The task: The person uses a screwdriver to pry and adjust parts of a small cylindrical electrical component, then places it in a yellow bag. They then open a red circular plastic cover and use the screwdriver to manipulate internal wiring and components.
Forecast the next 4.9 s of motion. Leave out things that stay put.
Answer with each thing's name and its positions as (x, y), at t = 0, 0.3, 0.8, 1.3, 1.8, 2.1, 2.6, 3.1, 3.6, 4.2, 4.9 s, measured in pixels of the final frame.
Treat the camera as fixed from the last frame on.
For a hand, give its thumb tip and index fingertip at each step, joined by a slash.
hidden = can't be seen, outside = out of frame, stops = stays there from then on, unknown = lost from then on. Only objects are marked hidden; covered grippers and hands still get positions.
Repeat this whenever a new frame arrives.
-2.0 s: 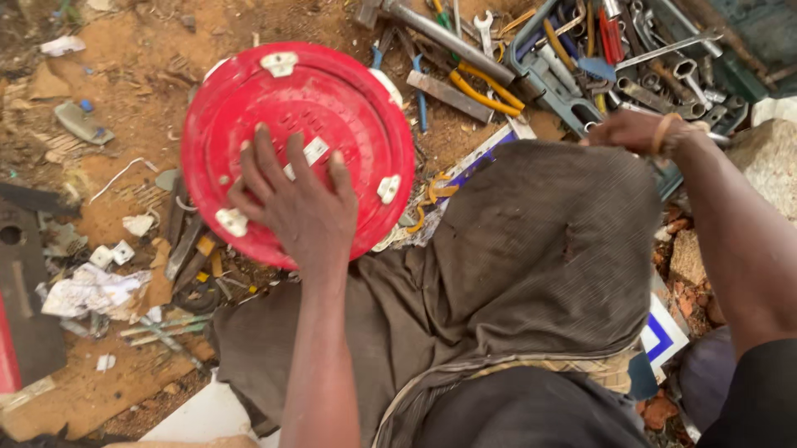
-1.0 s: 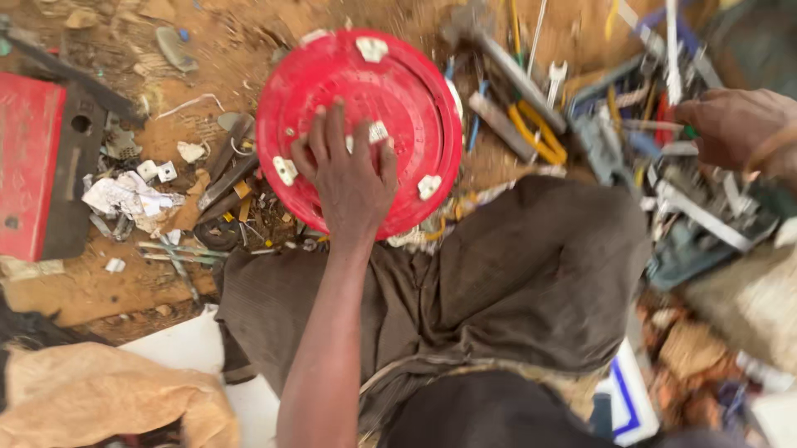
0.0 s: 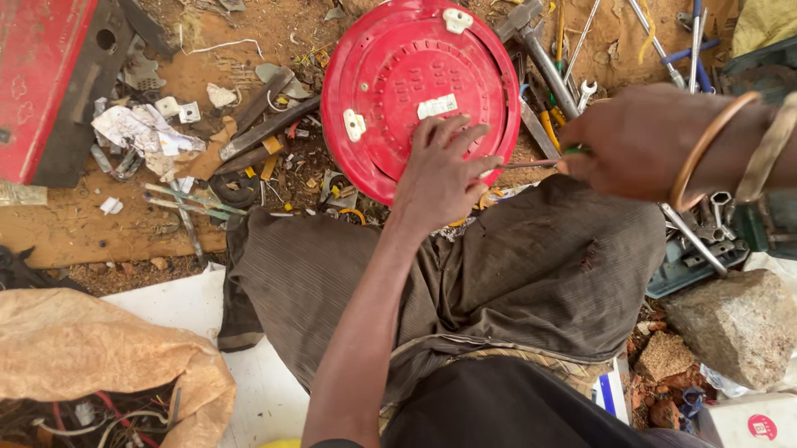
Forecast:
red round cooker body: (420, 107) (411, 99) (406, 99) (423, 107) (433, 115) (437, 116) (438, 115) (439, 114) stops
red circular plastic cover: (427, 97) (423, 92) (423, 89) (430, 94) (438, 98) stops
green-handled screwdriver: (563, 159) (530, 150) (537, 153) (517, 158) (563, 165) (565, 167) (577, 164) (594, 152) (610, 129) (557, 145) (562, 121)
left hand: (481, 185)/(496, 163) (477, 182)/(487, 159) (478, 177)/(483, 156) (485, 186)/(497, 162) (495, 189)/(502, 169) (502, 190)/(506, 168) (499, 187)/(506, 167) (500, 183)/(506, 165) stops
right hand: (578, 168)/(577, 151) (568, 164)/(563, 141) (584, 166)/(575, 143) (560, 162)/(550, 147) (588, 184)/(587, 150) (595, 171)/(611, 144) (628, 168)/(566, 150) (611, 175)/(601, 132) (569, 156)/(581, 108) (525, 166)/(528, 150) (520, 161)/(526, 144)

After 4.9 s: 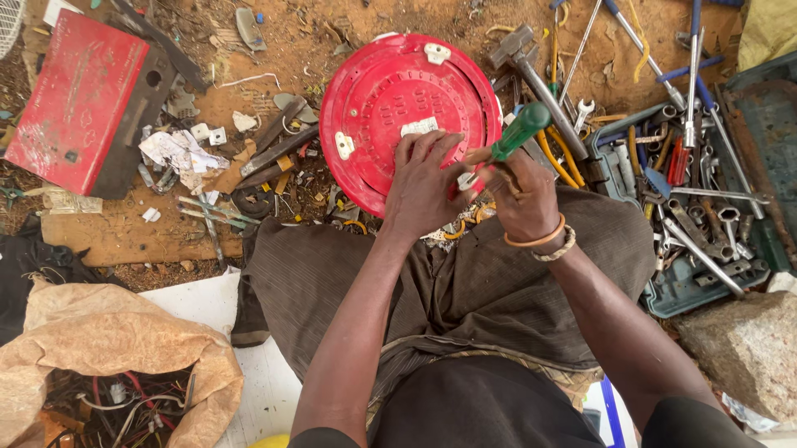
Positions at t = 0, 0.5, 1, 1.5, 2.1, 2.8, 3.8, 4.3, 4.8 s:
red round cooker body: (410, 129) (410, 129) (411, 129) (406, 129) (392, 130) (368, 134) (374, 140) stops
red circular plastic cover: (413, 118) (414, 119) (415, 119) (407, 121) (392, 115) (368, 114) (391, 130) (392, 130) (380, 136)
green-handled screwdriver: (511, 139) (499, 154) (579, 174) (491, 106) (351, 105) (267, 117) (296, 111) (292, 121) (331, 94)
left hand: (472, 193)/(472, 168) (470, 194)/(474, 166) (474, 189)/(473, 163) (378, 138)/(335, 107) (365, 141)/(349, 136) (366, 144)/(329, 108) (361, 139)/(338, 118) stops
right hand: (475, 175)/(480, 160) (475, 179)/(473, 165) (532, 172)/(534, 163) (433, 126)/(460, 99) (319, 123)/(340, 93) (286, 60)/(299, 106) (329, 129)/(294, 108) (329, 135)/(295, 105) (312, 122)/(306, 91)

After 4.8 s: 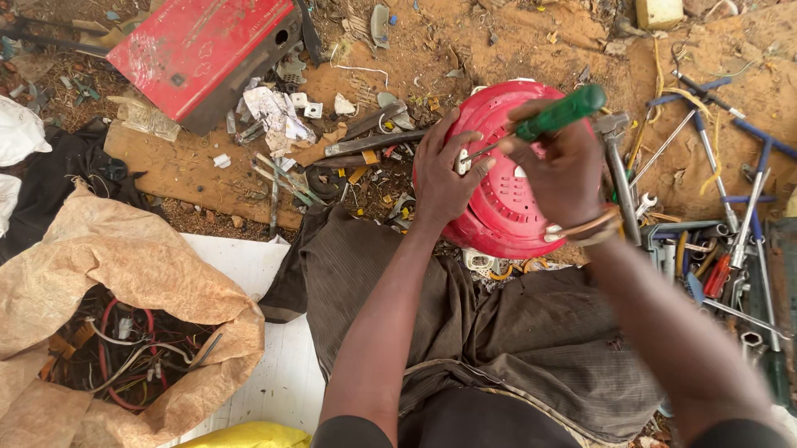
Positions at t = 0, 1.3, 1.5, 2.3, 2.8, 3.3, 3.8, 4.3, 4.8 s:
red round cooker body: (508, 169) (524, 168) (524, 167) (534, 165) stops
red circular plastic cover: (513, 168) (528, 165) (532, 163) (540, 161) stops
green-handled screwdriver: (538, 123) (543, 125) (656, 104) (678, 74) (678, 154) (683, 237) (570, 294) (474, 311) (456, 277)
left hand: (492, 164)/(476, 138) (490, 162)/(479, 136) (490, 157)/(480, 136) (495, 153)/(485, 135) (486, 166)/(472, 144) (487, 180)/(480, 146) stops
right hand: (502, 140)/(514, 112) (497, 146)/(508, 128) (583, 113)/(604, 107) (627, 78)/(651, 81) (669, 174)/(646, 184) (675, 239)/(665, 243) (546, 291)/(577, 280) (463, 366)/(458, 326) (434, 330)/(448, 305)

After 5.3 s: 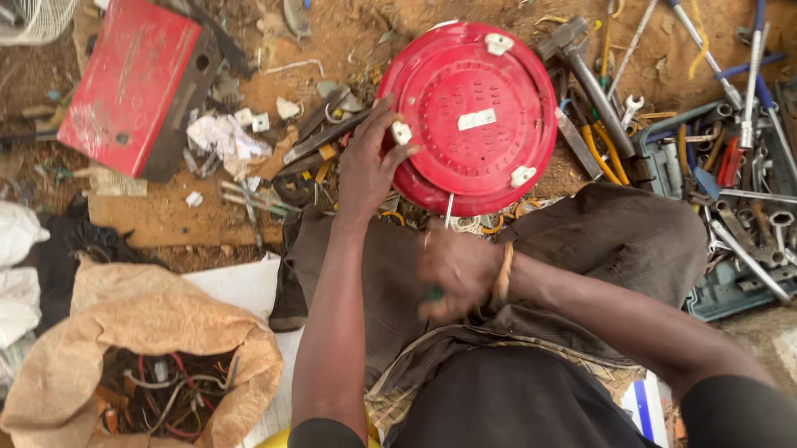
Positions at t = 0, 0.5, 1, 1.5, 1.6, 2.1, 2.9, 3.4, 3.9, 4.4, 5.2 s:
red round cooker body: (467, 121) (468, 123) (445, 141) (449, 139) (454, 139) (468, 133) (465, 125) (460, 128) (452, 130) (458, 132) (463, 127)
red circular plastic cover: (474, 115) (474, 113) (465, 124) (462, 126) (466, 124) (487, 121) (474, 111) (472, 108) (463, 118) (465, 126) (476, 113)
green-handled screwdriver: (440, 261) (574, 134) (573, 126) (476, 255) (512, 242) (547, 226) (454, 141) (425, 133) (393, 141) (462, 227) (485, 175)
left hand: (416, 146)/(397, 114) (416, 150)/(397, 117) (415, 149)/(397, 108) (414, 153)/(390, 116) (414, 153)/(392, 118) (433, 145)/(408, 104) (413, 137)/(395, 107) (399, 137)/(388, 113) (412, 138)/(392, 108) (401, 157)/(391, 110) (414, 162)/(379, 121)
right hand: (431, 323)/(440, 286) (555, 130)/(551, 112) (532, 131)/(531, 122) (441, 265)/(445, 235) (475, 241)/(484, 211) (503, 211)/(516, 173) (440, 143)/(438, 128) (402, 129)/(414, 121) (367, 162)/(380, 152) (428, 228)/(425, 205) (449, 187)/(440, 171)

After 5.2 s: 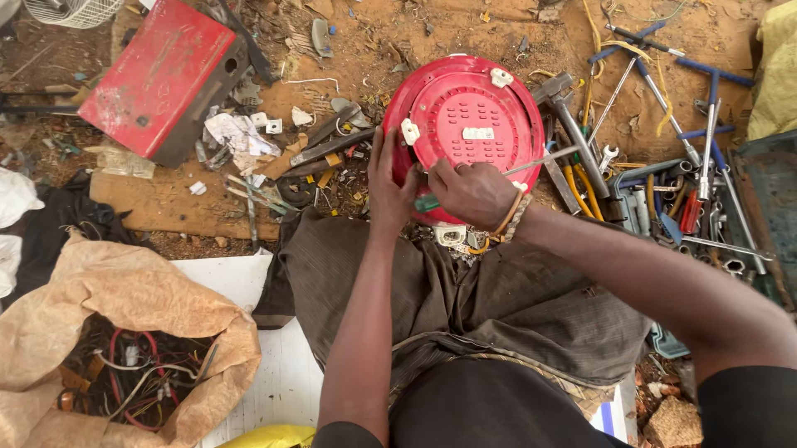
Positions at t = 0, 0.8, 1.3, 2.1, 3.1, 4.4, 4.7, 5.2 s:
red round cooker body: (463, 141) (466, 140) (464, 131) (472, 132) (466, 131) (448, 134) (440, 123) (443, 124)
red circular plastic cover: (476, 129) (483, 38) (505, 62) (500, 60) (399, 81) stops
green-handled screwdriver: (479, 183) outside outside (585, 77) (573, 183) (558, 182) (543, 181) (555, 201)
left hand: (417, 168)/(391, 126) (421, 158)/(394, 115) (411, 145)/(394, 115) (418, 144)/(400, 113) (415, 148)/(399, 118) (408, 146)/(389, 117) stops
right hand: (447, 190)/(441, 174) outside/(525, 2) outside (548, 82)/(551, 59) (591, 181)/(617, 167) (574, 192)/(572, 188) (537, 189)/(553, 186) (594, 218)/(553, 201)

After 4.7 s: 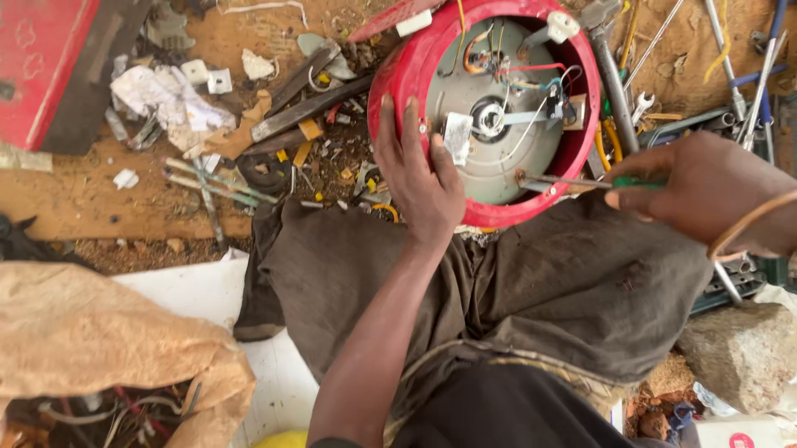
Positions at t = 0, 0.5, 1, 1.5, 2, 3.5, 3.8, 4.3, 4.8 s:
red round cooker body: (488, 112) (489, 111) (492, 120) (498, 122) (501, 122) (509, 116) stops
green-handled screwdriver: (616, 185) (616, 200) (608, 192) (590, 198) (628, 226) (617, 184) (615, 189) (710, 158) (660, 149)
left hand: (436, 137)/(410, 99) (436, 138)/(412, 99) (439, 147)/(414, 110) (438, 149)/(416, 116) (441, 152)/(420, 116) (528, 185)/(541, 180) (531, 181)/(536, 180) (539, 181)/(537, 176) (523, 174)/(528, 168)
right hand: (613, 203)/(625, 189) (671, 229)/(612, 199) (638, 215)/(611, 182) (624, 226)/(621, 202) (678, 243)/(644, 221) (573, 194)/(596, 169) (578, 196)/(591, 183) (662, 145)/(680, 139) (621, 137)/(633, 130)

